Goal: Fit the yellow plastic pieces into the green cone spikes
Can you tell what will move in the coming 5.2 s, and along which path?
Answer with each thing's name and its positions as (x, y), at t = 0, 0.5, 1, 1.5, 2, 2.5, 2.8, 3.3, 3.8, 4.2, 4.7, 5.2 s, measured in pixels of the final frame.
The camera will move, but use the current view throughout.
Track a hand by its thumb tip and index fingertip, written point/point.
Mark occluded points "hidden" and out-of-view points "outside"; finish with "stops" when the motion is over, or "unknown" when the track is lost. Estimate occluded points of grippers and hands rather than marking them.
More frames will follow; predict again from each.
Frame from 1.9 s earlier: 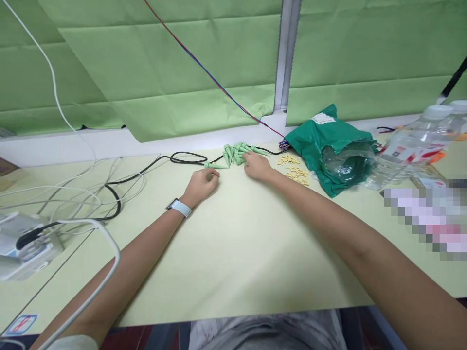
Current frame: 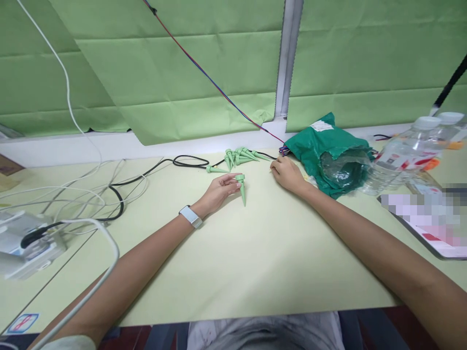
green cone spike: (242, 188) (239, 184) (239, 185) (241, 190) (242, 190) (243, 186) (242, 186) (241, 189) (244, 190) (242, 188) (234, 185) (232, 184)
yellow plastic valve: hidden (247, 180) (246, 181) (245, 185) (246, 185) (247, 185) (246, 184) (245, 186) (248, 186) (246, 184) (239, 182) (237, 181)
left hand: (241, 186)/(242, 175) (239, 183)/(237, 174) (239, 183)/(236, 176) (242, 187)/(237, 182) (242, 187)/(240, 179) (234, 175)/(229, 182) (237, 179)/(239, 173) (240, 185)/(242, 174) (242, 187)/(242, 179) (240, 184)/(241, 178) (236, 181)/(238, 177) (239, 185)/(236, 180)
right hand: (274, 168)/(271, 170) (245, 179)/(249, 178) (245, 181)/(248, 180) (246, 186)/(246, 189) (249, 188)/(247, 188) (247, 182)/(249, 182) (246, 184)/(249, 182) (243, 187)/(249, 184) (246, 186)/(250, 186) (243, 183)/(248, 183) (278, 171)/(275, 172) (290, 177)/(288, 177)

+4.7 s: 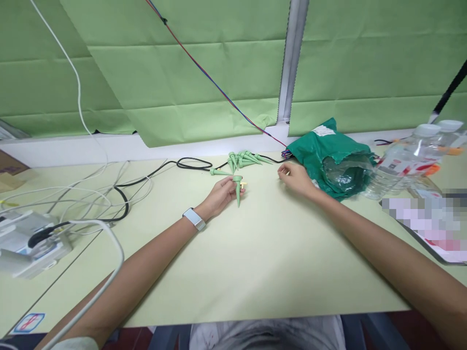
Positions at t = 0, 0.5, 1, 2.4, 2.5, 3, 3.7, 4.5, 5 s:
green cone spike: (238, 188) (237, 187) (235, 187) (247, 196) (248, 195) (250, 198) stops
yellow plastic valve: (243, 185) (242, 184) (241, 183) (254, 193) (254, 192) (256, 194) stops
left hand: (240, 183)/(242, 179) (244, 188)/(240, 182) (243, 187)/(239, 181) (255, 194)/(256, 195) (255, 193)/(255, 195) (258, 197)/(257, 198) (256, 193)/(259, 199) stops
right hand: (282, 174)/(279, 175) (293, 180)/(291, 180) (289, 179)/(288, 181) (261, 194)/(263, 192) (261, 195)/(263, 193) (260, 196)/(261, 194) (261, 196)/(261, 192) (265, 188)/(263, 201) (262, 192)/(264, 201)

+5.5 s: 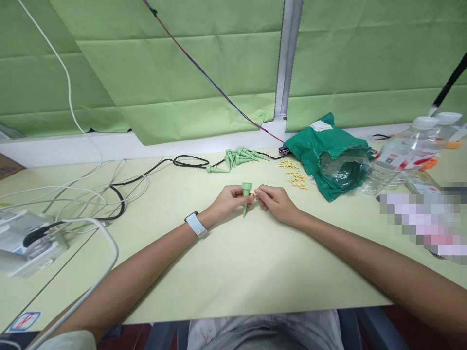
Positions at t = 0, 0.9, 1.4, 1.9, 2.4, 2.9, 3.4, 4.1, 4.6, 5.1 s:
yellow plastic valve: (252, 194) (250, 194) (250, 195) (252, 195) (251, 195) (251, 194) (252, 191) (256, 191) (257, 190) (243, 184)
yellow plastic pin: (255, 194) (255, 193) (254, 195) (255, 194) (254, 195) (254, 194) (255, 192) (260, 190) (261, 189) (245, 181)
left hand: (256, 198)/(256, 199) (255, 197)/(255, 201) (256, 198)/(256, 202) (256, 198)/(255, 202) (256, 200)/(257, 202) (256, 199)/(255, 202) (254, 195)/(256, 196) (254, 196)/(258, 198) (254, 196)/(258, 201) (239, 182)/(240, 180)
right hand: (257, 190)/(260, 203) (256, 195)/(257, 200) (255, 196)/(259, 205) (255, 192)/(260, 204) (255, 192)/(260, 204) (255, 192)/(261, 205) (257, 188)/(260, 199) (256, 192)/(258, 192) (257, 192)/(259, 191) (256, 195)/(255, 187)

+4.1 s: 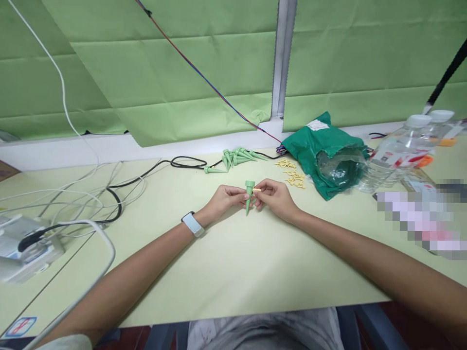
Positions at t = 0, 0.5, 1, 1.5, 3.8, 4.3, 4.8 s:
green cone spike: (249, 194) (250, 195) (242, 193) (200, 172) hidden (200, 172) (200, 172)
green cone spike: hidden hidden hidden hidden (229, 153) (241, 201) (239, 200)
yellow plastic valve: (253, 192) (254, 191) (240, 184) (195, 168) hidden (198, 170) (198, 170)
yellow plastic pin: (257, 191) (258, 189) (242, 181) hidden hidden hidden hidden
left hand: (251, 196)/(255, 198) (252, 196)/(255, 201) (237, 182)/(238, 181) (197, 171)/(195, 171) (231, 153)/(228, 152) (243, 199)/(242, 189) (241, 195)/(241, 190)
right hand: (253, 192)/(255, 192) (254, 192)/(256, 191) (253, 195)/(252, 188) (254, 197)/(251, 191) (283, 172)/(279, 171) (286, 174)/(281, 176) (256, 188)/(258, 188)

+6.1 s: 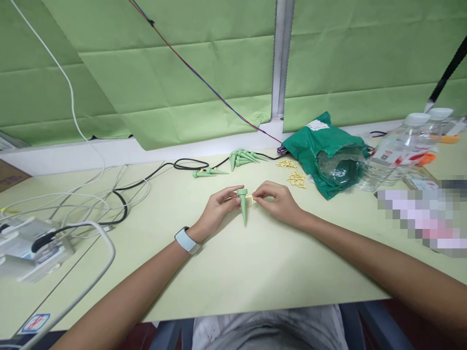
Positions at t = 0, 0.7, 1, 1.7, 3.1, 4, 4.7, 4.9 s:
yellow plastic valve: (250, 197) (249, 204) (249, 206) (249, 207) (243, 201) stops
left hand: (241, 199)/(244, 187) (244, 206)/(247, 197) (244, 207)/(248, 199) (245, 208)/(250, 200) (245, 204)/(245, 194) stops
right hand: (256, 198)/(252, 200) (257, 203)/(251, 207) (256, 204)/(250, 209) (256, 206)/(251, 212) (292, 178)/(292, 178) (253, 203)/(250, 204) stops

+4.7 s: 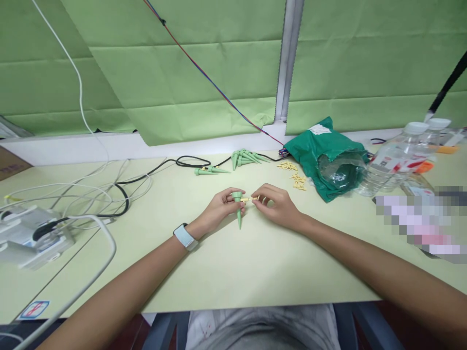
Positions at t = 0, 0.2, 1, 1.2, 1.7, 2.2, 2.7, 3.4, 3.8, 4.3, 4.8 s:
green cone spike: (238, 206) (239, 207) (239, 209) (240, 210) (239, 210) (240, 212) (241, 212) (240, 210) (245, 210) stops
left hand: (247, 204)/(247, 194) (248, 205)/(248, 195) (249, 206)/(249, 200) (249, 207)/(250, 199) (249, 208)/(250, 201) (249, 208)/(251, 200) (250, 209)/(251, 200) (250, 208)/(250, 198) (253, 208)/(251, 198) (254, 208)/(252, 200) (253, 209)/(251, 205)
right hand: (255, 202)/(252, 201) (253, 204)/(251, 203) (255, 205)/(249, 207) (254, 205)/(249, 205) (253, 206)/(251, 209) (253, 207)/(252, 206) (253, 206)/(254, 208) stops

